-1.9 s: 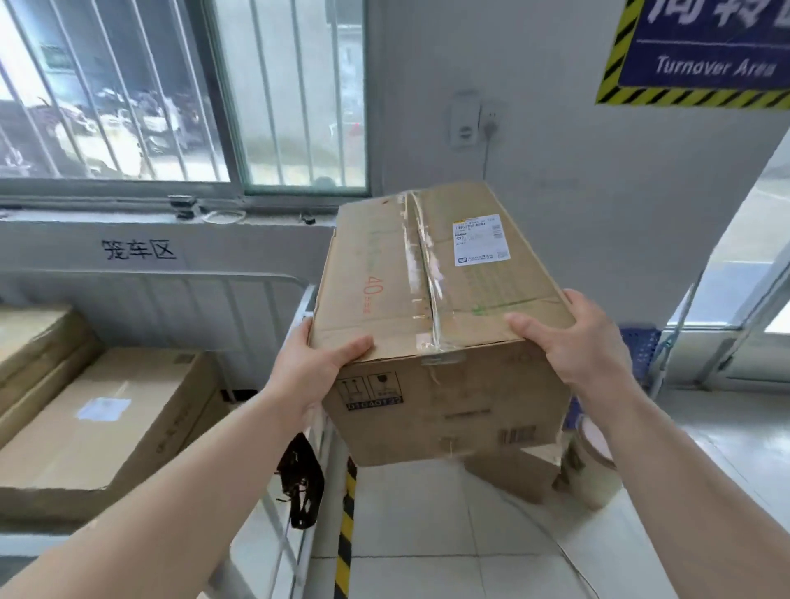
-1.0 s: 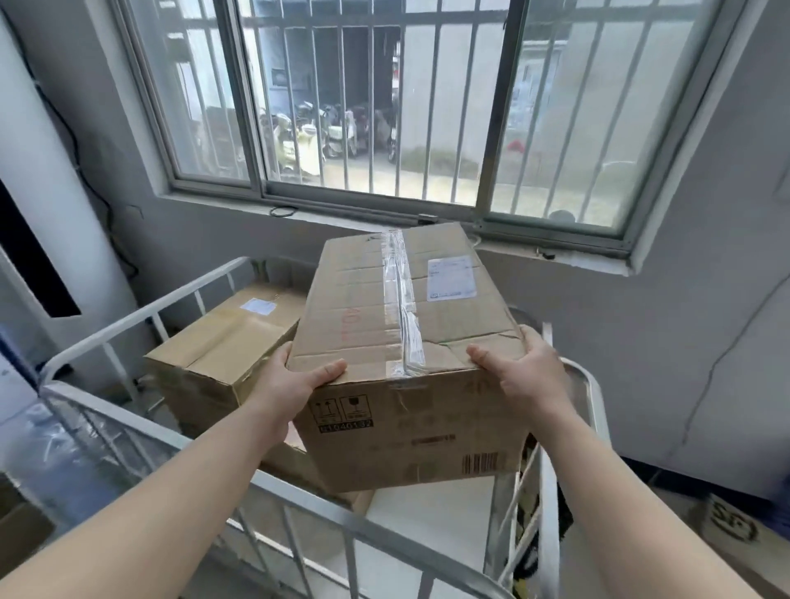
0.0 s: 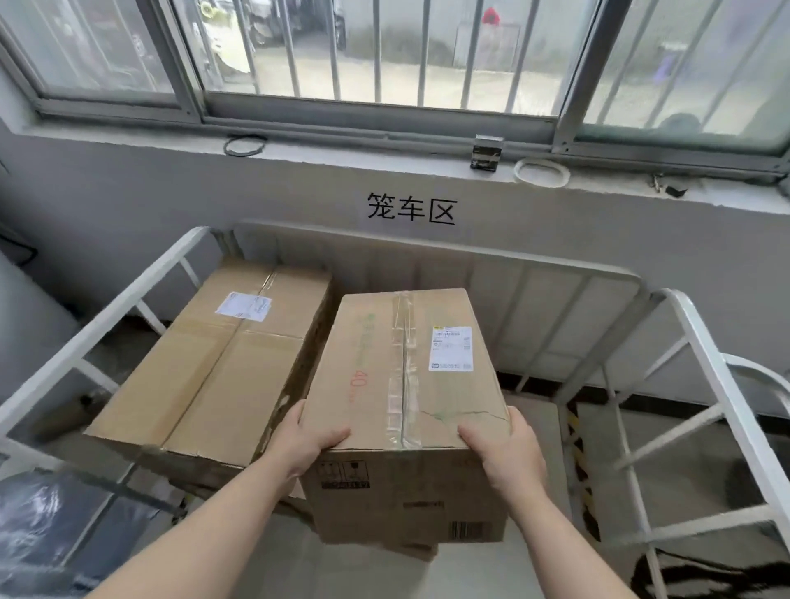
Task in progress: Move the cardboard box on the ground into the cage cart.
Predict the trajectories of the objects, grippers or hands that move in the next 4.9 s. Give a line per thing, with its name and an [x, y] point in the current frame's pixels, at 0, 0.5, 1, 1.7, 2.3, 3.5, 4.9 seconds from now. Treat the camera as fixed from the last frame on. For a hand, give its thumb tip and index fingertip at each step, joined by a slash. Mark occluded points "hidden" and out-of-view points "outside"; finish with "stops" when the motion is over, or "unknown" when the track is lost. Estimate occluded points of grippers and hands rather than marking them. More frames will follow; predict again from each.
large cardboard box with green text and red 40: [402, 401] [369, 380] [361, 380] [360, 381] [359, 391] stops
left hand: [349, 433]/[323, 405] [317, 440]/[280, 394] [307, 452]/[270, 402] [311, 451]/[271, 399] [331, 425]/[310, 389] outside outside
right hand: [461, 425]/[488, 419] [399, 459]/[445, 419] [386, 463]/[443, 421] [387, 470]/[443, 424] [412, 463]/[439, 433] unknown

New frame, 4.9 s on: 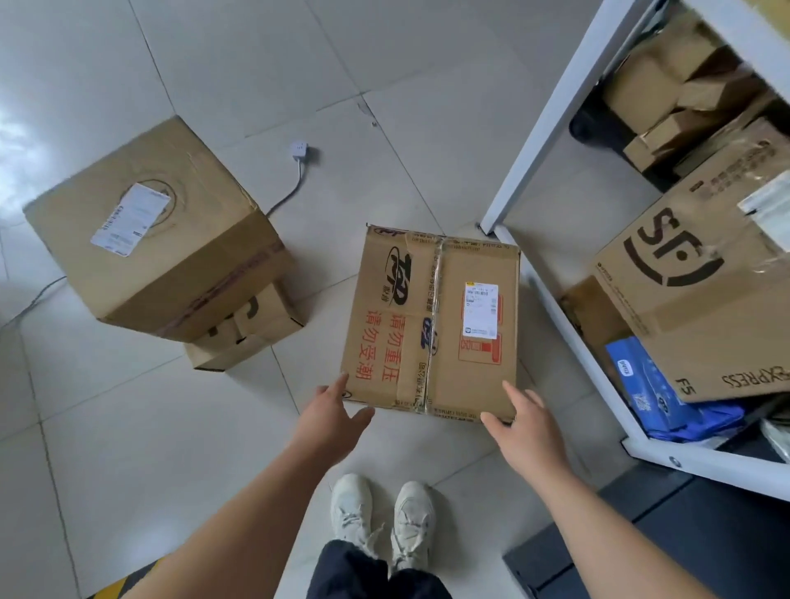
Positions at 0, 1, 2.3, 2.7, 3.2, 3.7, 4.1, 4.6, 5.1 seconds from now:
left hand: [371, 404]/[345, 367] [374, 351]/[342, 311] unknown
right hand: [484, 411]/[506, 378] [469, 366]/[505, 336] unknown

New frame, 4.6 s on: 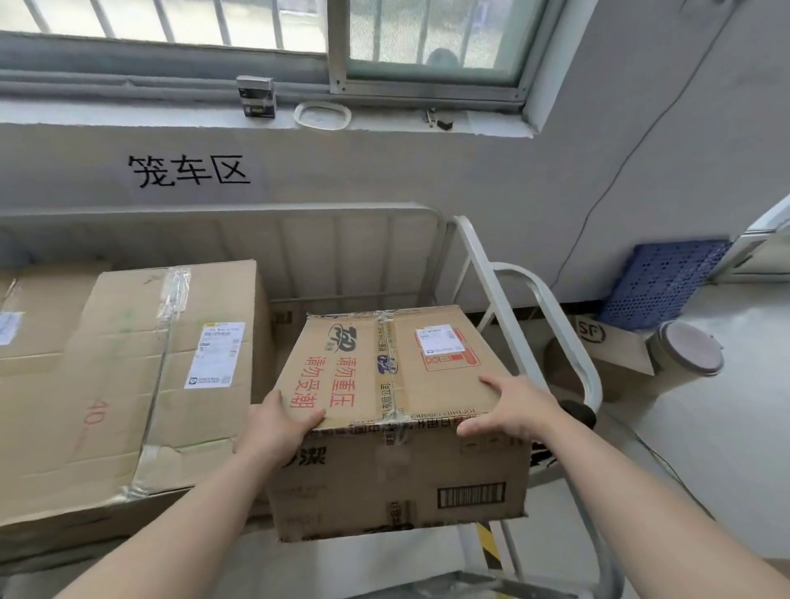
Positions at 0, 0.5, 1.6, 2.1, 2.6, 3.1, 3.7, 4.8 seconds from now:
cardboard box with TOP logo and red text: [395, 408] [387, 406] [383, 386] [375, 377] stops
left hand: [325, 406]/[289, 396] [330, 394]/[296, 390] [356, 399]/[323, 391] [355, 415]/[324, 406] [356, 426]/[322, 410] [354, 413]/[336, 411] [344, 386]/[326, 373] [308, 477]/[286, 444]
right hand: [452, 431]/[476, 373] [432, 411]/[454, 377] [423, 405]/[442, 375] [415, 425]/[433, 388] [412, 432]/[431, 393] [403, 417]/[418, 395] [384, 383]/[399, 364] [437, 449]/[450, 405]

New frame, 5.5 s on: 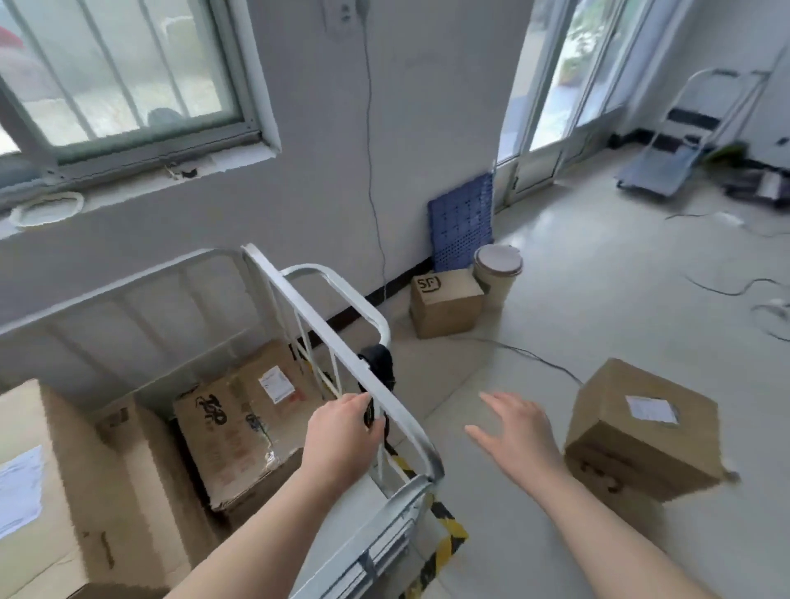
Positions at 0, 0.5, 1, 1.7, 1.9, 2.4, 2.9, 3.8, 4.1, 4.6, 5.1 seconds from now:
cardboard box with circular logo: [644, 426] [644, 426] [644, 426] [644, 426] [644, 426] [644, 427] [652, 381] [555, 232] [408, 273] [233, 418] [244, 450]
left hand: [382, 408]/[373, 390] [566, 424]/[551, 402] [673, 395]/[651, 376] [669, 383]/[648, 371] [657, 394]/[640, 378] [626, 413]/[602, 395] [642, 376]/[610, 361] [548, 272]/[471, 266] [379, 347]/[261, 355] [178, 516]/[66, 536] [204, 513]/[143, 535]
right hand: [466, 423]/[479, 390] [671, 501]/[697, 485] outside [764, 427]/[779, 429] [729, 430]/[746, 431] [685, 436]/[714, 426] [700, 384]/[726, 367] [610, 229]/[617, 173] [472, 262]/[477, 186] [291, 385]/[298, 303] [278, 415]/[287, 356]

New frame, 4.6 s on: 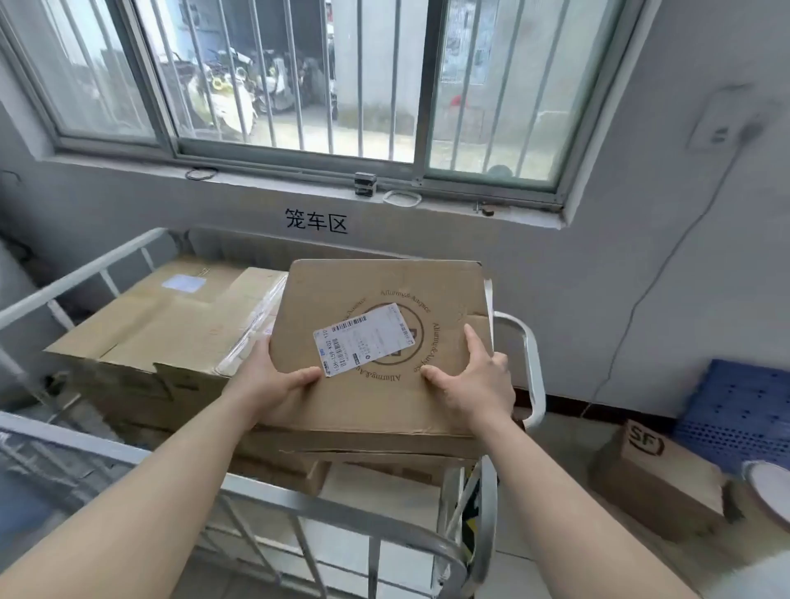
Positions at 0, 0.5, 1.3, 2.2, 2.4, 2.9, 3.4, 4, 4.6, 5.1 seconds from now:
cardboard box with circular logo: [380, 352] [375, 405] [386, 484] [379, 521] [379, 519] [381, 487] stops
left hand: [321, 372]/[287, 338] [330, 400]/[303, 384] [347, 454]/[327, 436] [339, 493]/[323, 464] [340, 481]/[329, 469] [375, 390]/[374, 387] [478, 370]/[479, 359] [762, 548]/[740, 508] [779, 449]/[757, 434] [761, 407]/[738, 396]
right hand: [422, 362]/[470, 321] [406, 389]/[444, 362] [401, 466]/[435, 448] [392, 507]/[424, 471] [401, 495]/[423, 470] [412, 400]/[429, 387] [528, 407]/[554, 395] outside outside outside

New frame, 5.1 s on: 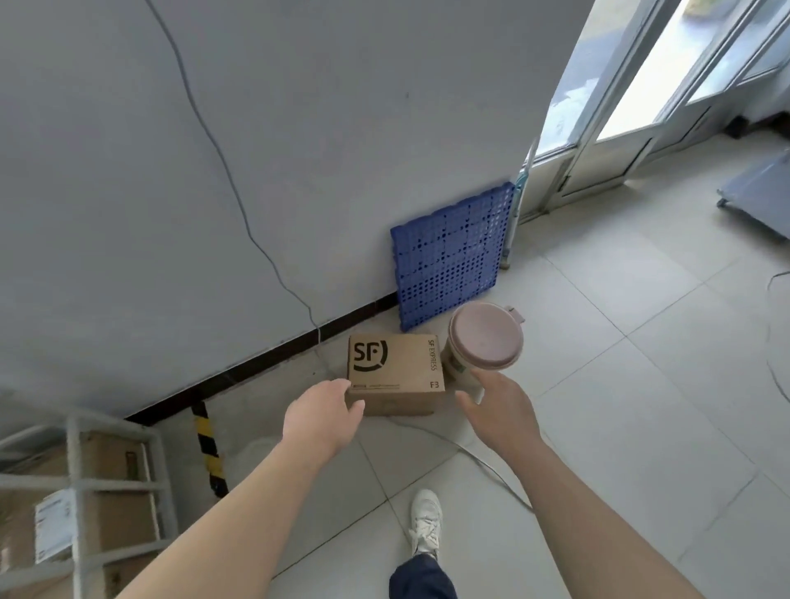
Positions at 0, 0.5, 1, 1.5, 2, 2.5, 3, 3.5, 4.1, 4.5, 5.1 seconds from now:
small SF Express cardboard box: [395, 372] [395, 372] [395, 379] [393, 390] [371, 359] [287, 377] outside hidden outside outside outside
left hand: [362, 394]/[347, 375] [376, 346]/[362, 343] [367, 354]/[348, 350] [366, 362]/[340, 362] [322, 321]/[291, 337] [92, 370]/[58, 443] unknown
right hand: [462, 390]/[471, 379] [437, 342]/[441, 345] [416, 355]/[433, 341] [412, 354]/[441, 336] [389, 292]/[420, 295] [300, 248]/[355, 256] unknown

